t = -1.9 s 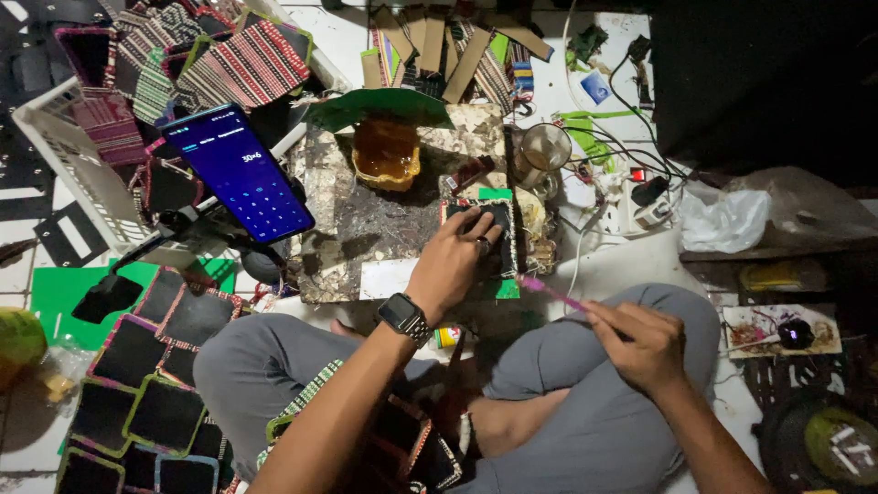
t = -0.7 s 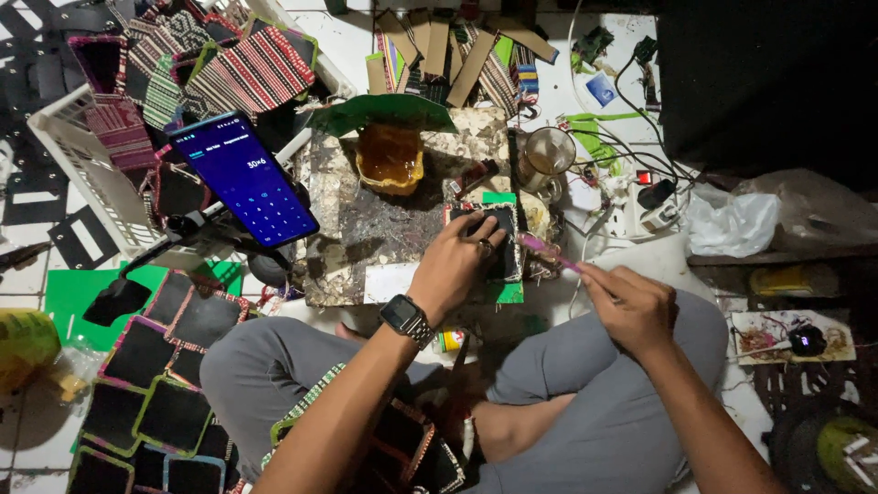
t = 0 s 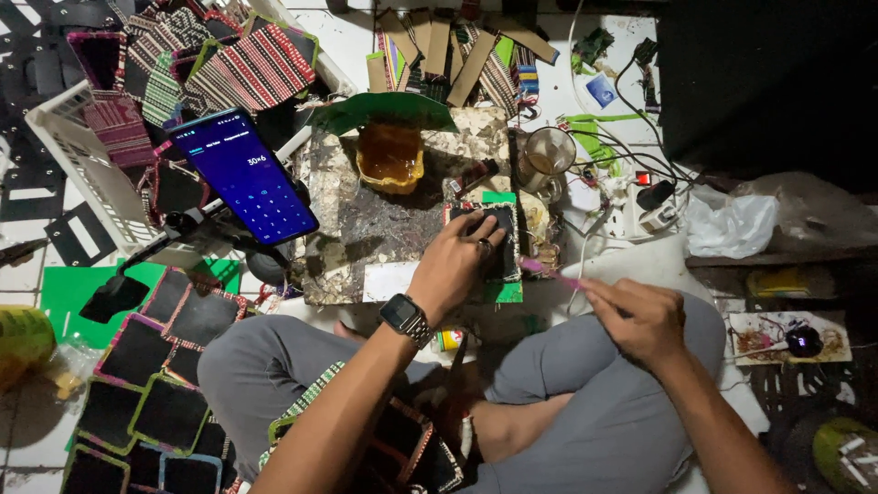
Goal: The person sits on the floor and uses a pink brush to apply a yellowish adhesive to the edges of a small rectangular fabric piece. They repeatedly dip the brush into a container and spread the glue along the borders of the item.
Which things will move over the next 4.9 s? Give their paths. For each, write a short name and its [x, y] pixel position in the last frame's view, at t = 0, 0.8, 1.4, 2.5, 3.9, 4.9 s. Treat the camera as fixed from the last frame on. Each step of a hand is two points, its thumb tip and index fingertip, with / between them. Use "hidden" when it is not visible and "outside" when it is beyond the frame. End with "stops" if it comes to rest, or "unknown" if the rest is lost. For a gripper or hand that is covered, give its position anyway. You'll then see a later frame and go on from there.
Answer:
pink toothbrush: [560, 279] [585, 282] [605, 261] [612, 263] [546, 231] [485, 173]
left hand: [491, 252]/[501, 231] [481, 250]/[490, 243] [485, 219]/[489, 197] [449, 255]/[439, 238] [489, 250]/[499, 236] [495, 249]/[498, 238]
right hand: [592, 289]/[581, 279] [609, 302]/[604, 287] [632, 291]/[626, 279] [638, 292]/[632, 279] [571, 254]/[568, 239] [523, 193]/[515, 180]

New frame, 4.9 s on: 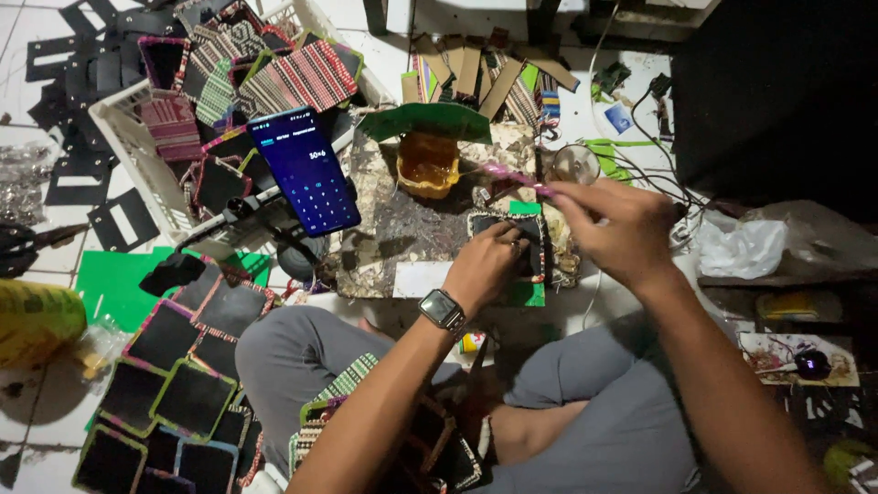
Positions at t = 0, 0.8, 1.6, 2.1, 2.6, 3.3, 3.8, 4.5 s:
pink toothbrush: [524, 180] [585, 262] [585, 281] [583, 249] [617, 229] [624, 237] stops
black fabric piece with cream patterned border: [510, 244] [510, 244] [510, 244] [510, 244] [510, 248] [463, 262] [453, 249] [460, 262]
left hand: [520, 257]/[523, 247] [518, 259]/[523, 245] [515, 255]/[524, 246] [519, 257]/[525, 246] [499, 237]/[513, 221] [433, 255]/[441, 235] [467, 305]/[465, 269] [426, 292]/[408, 275]
right hand: [558, 199]/[551, 187] [613, 274]/[606, 263] [616, 292]/[606, 281] [611, 262]/[605, 252] [640, 253]/[635, 243] stops

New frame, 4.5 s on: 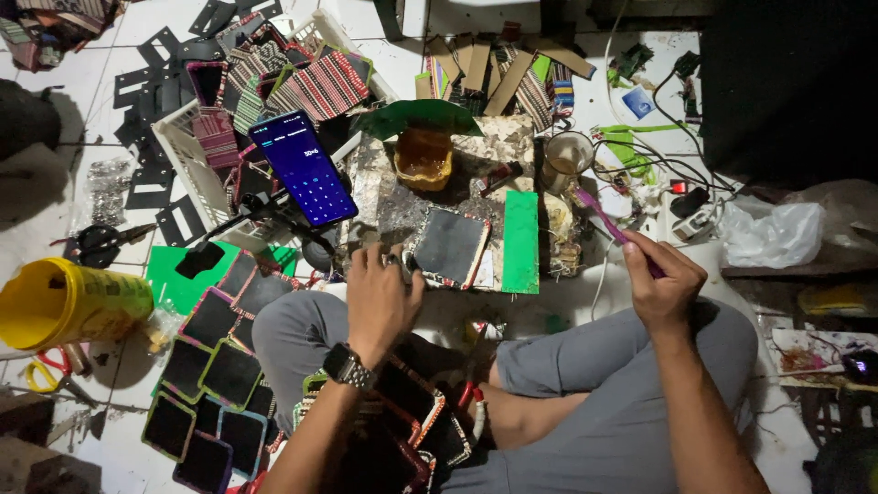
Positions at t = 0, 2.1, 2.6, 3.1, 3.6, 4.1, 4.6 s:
pink toothbrush: [606, 222] hidden hidden [612, 225] [613, 246] [613, 245] [613, 228]
black fabric piece with cream patterned border: [450, 247] [188, 431] [212, 419] stops
black fabric piece with maroon border: [388, 453] [388, 453] [388, 453] [388, 453] [384, 468] outside [490, 253]
left hand: [416, 276]/[401, 260] [175, 456]/[100, 479] [146, 464]/[73, 482] [231, 412]/[248, 408] [369, 450]/[334, 441] [353, 479]/[345, 465] [497, 229]/[487, 213]

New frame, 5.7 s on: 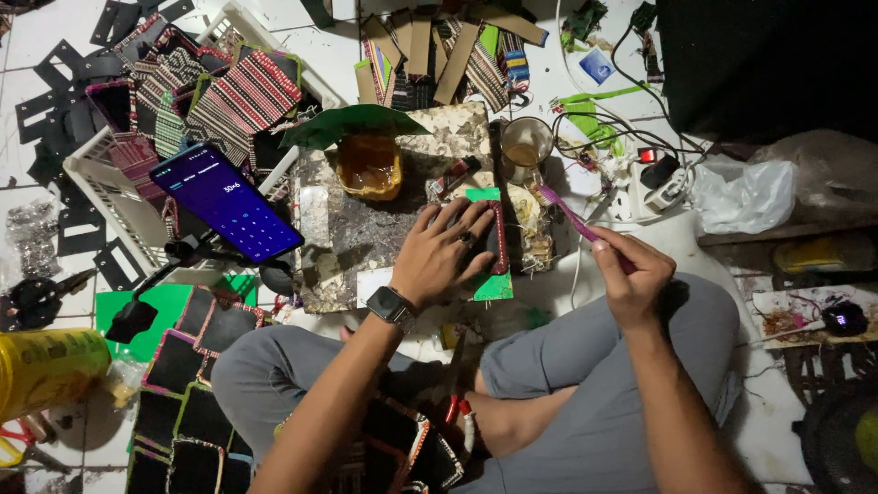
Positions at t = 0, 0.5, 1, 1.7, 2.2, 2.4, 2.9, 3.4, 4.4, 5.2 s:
pink toothbrush: [575, 218] [560, 217] [481, 189] [390, 162] [434, 157] [507, 131] [538, 228] [543, 256] [539, 272] [533, 270]
left hand: [491, 252]/[492, 209] [488, 251]/[488, 211] [484, 252]/[483, 221] [478, 248]/[465, 243] [483, 252]/[481, 221] [482, 248]/[480, 219] [481, 249]/[479, 219] [481, 247]/[481, 217] [477, 247]/[482, 220] [477, 246]/[475, 231]
right hand: [594, 241]/[589, 228] [586, 240]/[582, 228] [515, 201]/[503, 191] [420, 169]/[416, 158] [486, 170]/[459, 153] [553, 157]/[536, 136] [569, 240]/[556, 228] [572, 262]/[558, 252] [571, 280]/[557, 271] [561, 279]/[549, 270]

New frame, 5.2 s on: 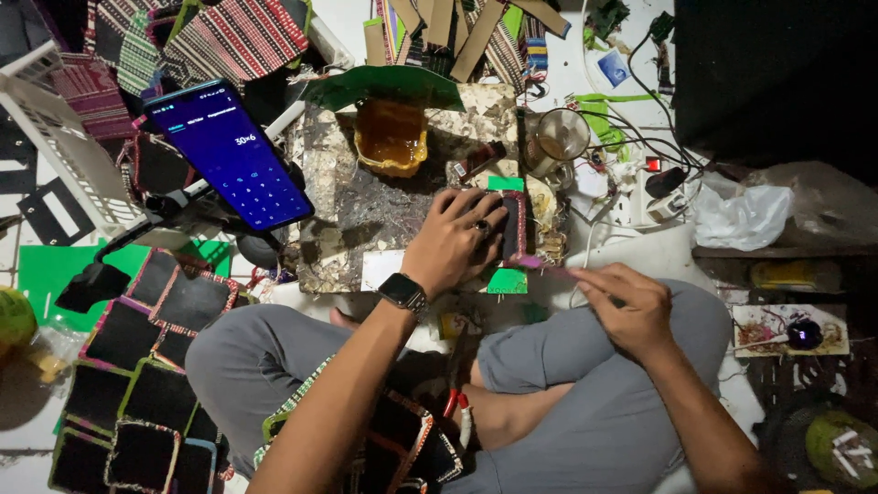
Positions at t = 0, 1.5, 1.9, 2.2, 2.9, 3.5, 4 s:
pink toothbrush: [551, 268] [565, 268] [546, 267] [517, 263] [555, 229] [548, 205] [550, 199]
left hand: [498, 238]/[496, 222] [489, 248]/[503, 212] [472, 248]/[501, 210] [475, 232]/[497, 207] [475, 234]/[500, 208] [484, 224]/[496, 213] [483, 225]/[488, 214]
right hand: [579, 280]/[570, 269] [599, 277]/[587, 267] [582, 272]/[570, 263] [553, 267]/[541, 259] [582, 245]/[574, 234] [575, 221]/[567, 209] [575, 219]/[569, 208]

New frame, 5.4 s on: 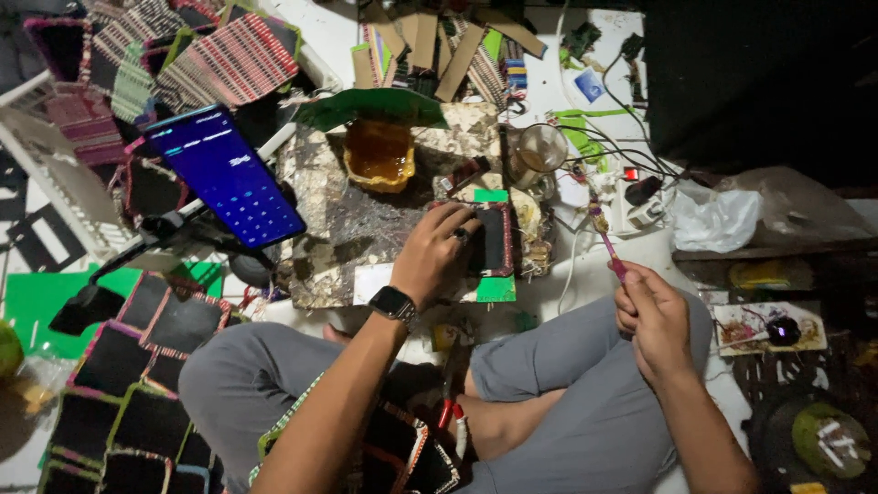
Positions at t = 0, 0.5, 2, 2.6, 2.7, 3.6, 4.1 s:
pink toothbrush: [609, 247] [717, 270] outside outside outside outside outside
left hand: [470, 238]/[474, 226] [474, 246]/[477, 227] stops
right hand: [634, 275]/[616, 262] [714, 307]/[708, 293] outside outside outside [846, 62]/[794, 77] outside

